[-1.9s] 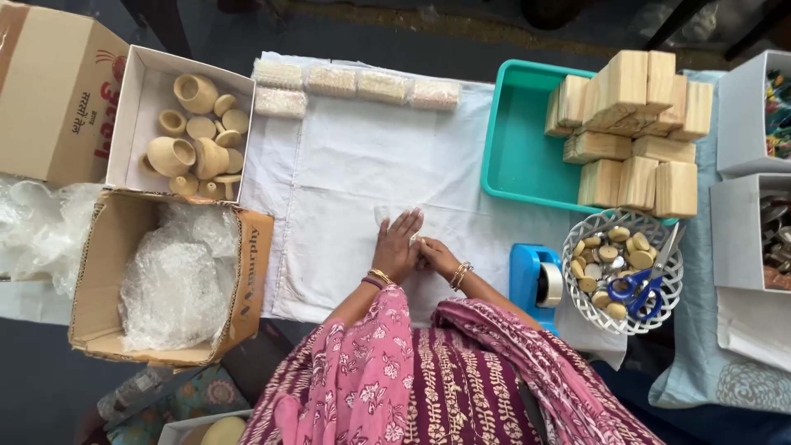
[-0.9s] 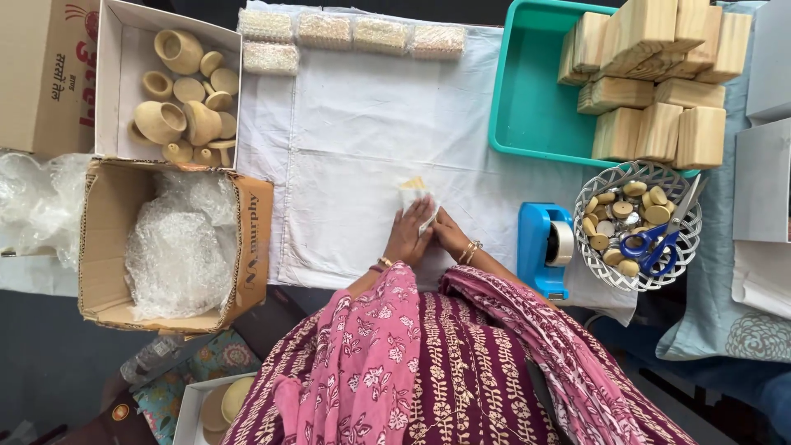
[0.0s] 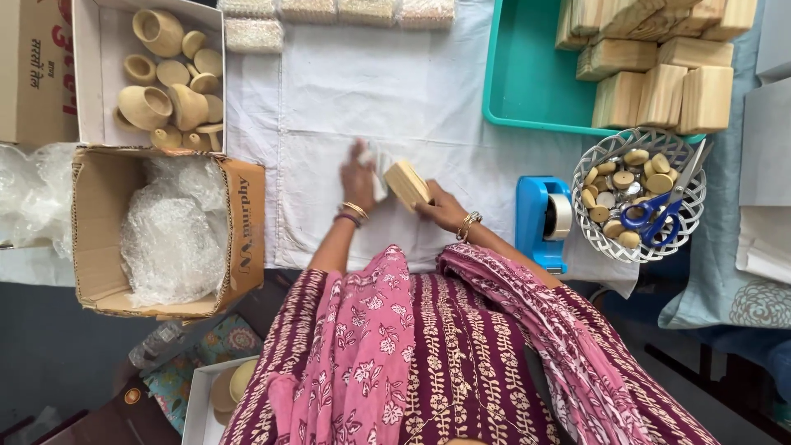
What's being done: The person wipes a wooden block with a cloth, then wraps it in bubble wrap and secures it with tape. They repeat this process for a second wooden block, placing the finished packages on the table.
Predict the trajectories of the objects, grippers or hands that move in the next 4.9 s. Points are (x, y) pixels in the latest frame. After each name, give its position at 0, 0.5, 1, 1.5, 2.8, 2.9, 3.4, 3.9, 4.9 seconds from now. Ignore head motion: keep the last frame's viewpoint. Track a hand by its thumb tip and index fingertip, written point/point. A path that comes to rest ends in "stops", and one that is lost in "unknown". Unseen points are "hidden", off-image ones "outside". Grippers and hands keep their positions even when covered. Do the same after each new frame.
wooden block box with swivel lid: (408, 185) (424, 186) (409, 201) (424, 195) (419, 182) (415, 184) (430, 177) (454, 163) (437, 162)
small white wiping cloth: (377, 171) (418, 176) (419, 184) (459, 185) (424, 178) (433, 184) (484, 164) (501, 142) (509, 186)
left hand: (370, 159)/(359, 138) (419, 190)/(405, 157) (416, 215)/(402, 189) (414, 211)/(406, 187) (401, 191)/(405, 179) (412, 197)/(407, 180) (429, 197)/(416, 184) (462, 184)/(437, 158) (407, 157)/(406, 131)
right hand: (417, 206)/(420, 185) (437, 194)/(427, 174) (436, 198)/(425, 191) (469, 180)/(465, 167) (417, 193)/(410, 182) (433, 180)/(427, 170) (487, 152)/(487, 143) (510, 130)/(511, 110) (466, 207)/(495, 164)

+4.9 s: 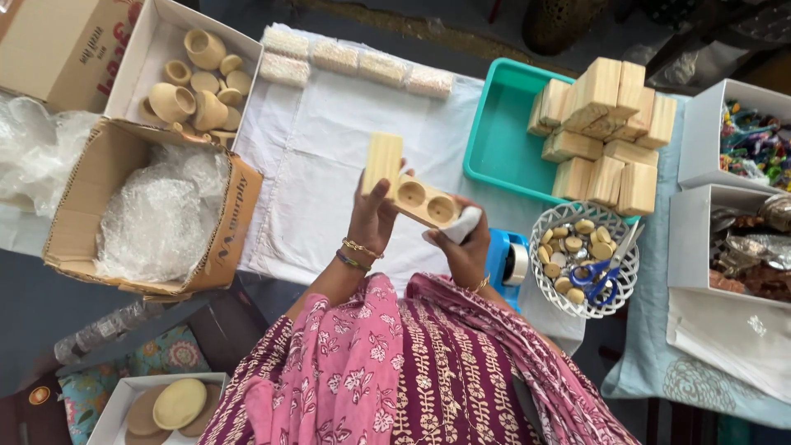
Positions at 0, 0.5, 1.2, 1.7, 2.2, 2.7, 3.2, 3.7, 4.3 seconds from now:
wooden block box with swivel lid: (408, 189) (389, 179) (367, 169) (405, 218) (400, 221) (405, 230) (396, 213) (378, 187) (388, 212)
small white wiping cloth: (462, 224) (398, 213) (391, 219) (406, 189) (436, 176) (424, 182) (451, 176) (395, 237) (404, 195)
left hand: (385, 175)/(388, 159) (385, 170)/(407, 187) (353, 155)/(381, 168) (379, 196)/(399, 212) (374, 201)/(410, 198) (399, 220)/(407, 221) (374, 215)/(395, 205) (336, 170)/(373, 147) (368, 196)/(389, 155)
right hand: (425, 234)/(454, 204) (416, 217)/(417, 202) (399, 227)/(394, 218) (415, 200)/(415, 193) (432, 179)/(436, 177) (420, 185)/(427, 186) (456, 167)/(454, 166) (406, 234)/(406, 233) (410, 199)/(409, 177)

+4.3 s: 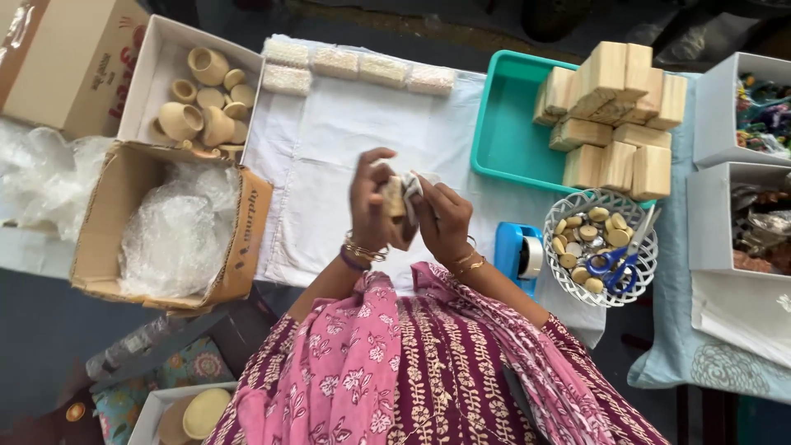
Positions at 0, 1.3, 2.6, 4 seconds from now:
wooden block box with swivel lid: (397, 210) (397, 222) (385, 188) (392, 178)
small white wiping cloth: (412, 192) (424, 210) (381, 213) (398, 216)
left hand: (375, 196)/(393, 153) (351, 194)/(385, 170) (366, 181)/(395, 176) (370, 166)/(384, 158)
right hand: (418, 195)/(414, 173) (427, 207)/(421, 207) (387, 232)/(377, 199) (410, 218)/(400, 187)

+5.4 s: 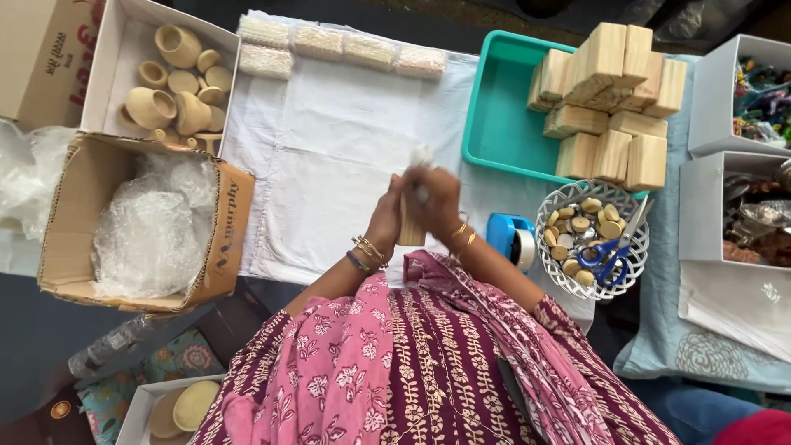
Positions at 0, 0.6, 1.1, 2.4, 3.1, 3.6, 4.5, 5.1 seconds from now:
wooden block box with swivel lid: (412, 220) (416, 208) (407, 189) (403, 190) (403, 185) (407, 185) (403, 191) (402, 191)
small white wiping cloth: (420, 164) (529, 108) (524, 125) stops
small round metal cup: hidden hidden hidden hidden hidden (486, 202) (379, 193) (379, 193)
small round metal cup: hidden hidden hidden hidden hidden hidden (600, 230) (490, 211)
left hand: (392, 174)/(423, 180) (394, 174)/(432, 177) (389, 172)/(402, 162) (383, 195)/(384, 190) (376, 193)/(369, 174) (427, 200)/(430, 196) (380, 191)/(372, 188) (381, 207)/(377, 188)
right hand: (394, 203)/(400, 195) (492, 125)/(506, 120) (418, 211)/(416, 173) (467, 187)/(470, 163) (562, 242)/(573, 239) (484, 207)/(486, 198) (599, 233)/(604, 231) (606, 235)/(614, 234)

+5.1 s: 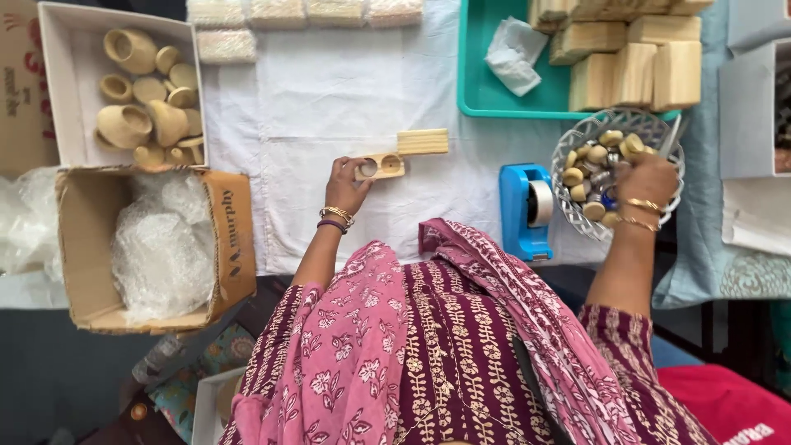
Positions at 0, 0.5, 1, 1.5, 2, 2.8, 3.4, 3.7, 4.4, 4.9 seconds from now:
wooden block box with swivel lid: (391, 159) (391, 160) (394, 165) (401, 179) (389, 175) (394, 178) (397, 164) stops
small round metal cup: (489, 165) (400, 166) (385, 173) (391, 180) hidden hidden hidden hidden hidden hidden
clear bubble wrap sheet: (163, 262) (163, 262) (163, 262) (163, 262) (163, 262) (163, 262) (163, 262) (163, 262) (171, 285) (118, 321)
left hand: (372, 182)/(364, 162) (401, 176)/(401, 165) (385, 175)/(375, 155) (378, 192)/(370, 165) (382, 198)/(372, 161) (386, 270)/(373, 237) (311, 296)/(336, 241) (226, 306)/(186, 292) (117, 297)/(123, 291) (77, 319)/(87, 303)
right hand: (622, 164)/(631, 162) (409, 170)/(409, 164) (427, 172)/(429, 137) (429, 204)/(449, 188) (393, 199)/(388, 192) (408, 197)/(401, 163) (350, 266)/(346, 259) (321, 251)/(313, 240) (200, 252)/(191, 245) (146, 300)/(89, 263)

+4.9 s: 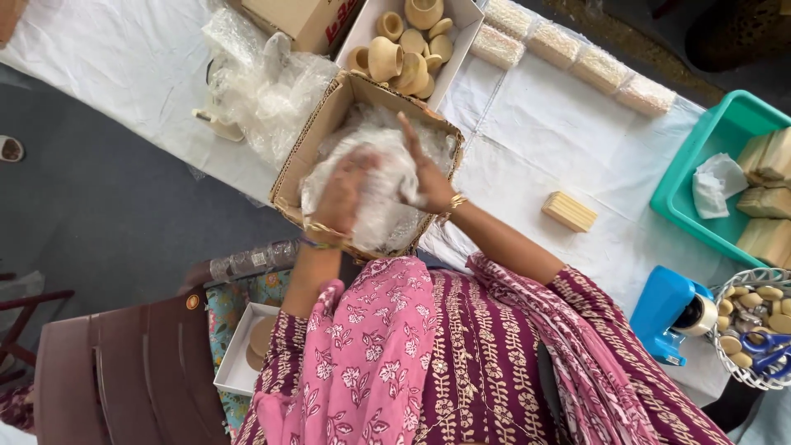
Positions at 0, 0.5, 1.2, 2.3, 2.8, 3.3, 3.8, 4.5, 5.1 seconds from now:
clear bubble wrap sheet: (358, 179) (185, 171) (517, 194) (690, 186) (721, 196) (659, 170) (625, 178) (669, 156) (682, 179)
left hand: (340, 155)/(348, 149) (116, 153)/(122, 111) (525, 257)/(534, 237) (654, 155)/(651, 171) (684, 145)/(681, 150) (601, 118)/(599, 128) (567, 146)/(533, 98) (596, 134)/(599, 109) (607, 117)/(594, 113)
right hand: (382, 178)/(392, 120) (419, 199)/(419, 197) (570, 158)/(532, 156) (732, 187)/(726, 181) (787, 190)/(783, 181) (743, 194)/(755, 174) (697, 189)/(699, 175) (746, 181)/(753, 161) outside/(784, 179)

